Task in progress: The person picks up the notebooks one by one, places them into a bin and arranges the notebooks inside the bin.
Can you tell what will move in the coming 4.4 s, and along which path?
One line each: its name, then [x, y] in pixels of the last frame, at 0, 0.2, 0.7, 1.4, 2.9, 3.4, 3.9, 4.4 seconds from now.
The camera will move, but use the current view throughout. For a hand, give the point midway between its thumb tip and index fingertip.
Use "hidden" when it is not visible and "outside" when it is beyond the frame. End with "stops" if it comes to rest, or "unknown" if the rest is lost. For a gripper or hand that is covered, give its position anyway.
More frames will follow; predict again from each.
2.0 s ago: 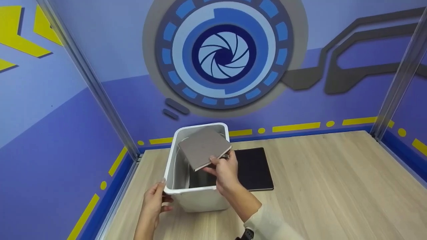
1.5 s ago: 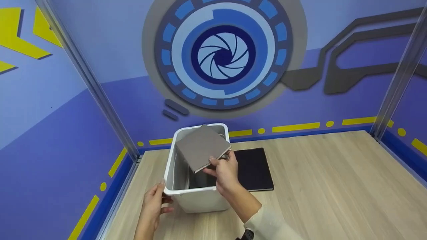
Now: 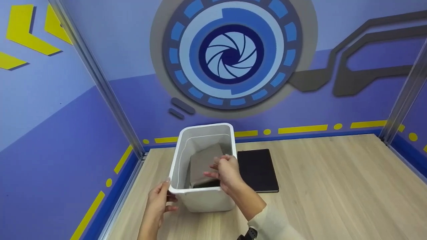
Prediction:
black notebook: [257, 171] [257, 171] [257, 171] [257, 171] [256, 170] [262, 170] [268, 172] [275, 171]
right hand: [218, 161] [218, 159] [220, 158] [273, 166] [274, 191] [281, 183] [290, 179] [299, 176]

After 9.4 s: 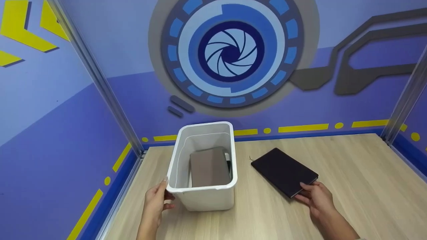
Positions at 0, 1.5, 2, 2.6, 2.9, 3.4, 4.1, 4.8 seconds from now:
black notebook: [284, 172] [283, 167] [278, 155] [269, 145] [263, 145] [240, 142] [212, 143] [210, 148]
right hand: [304, 183] [304, 177] [298, 168] [292, 160] [286, 159] [263, 155] [231, 154] [224, 155]

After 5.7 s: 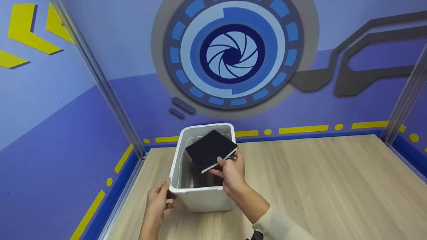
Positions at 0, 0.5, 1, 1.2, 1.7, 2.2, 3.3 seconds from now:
black notebook: [211, 151] [211, 149] [210, 150] [210, 149] [209, 149] [208, 167] [208, 167]

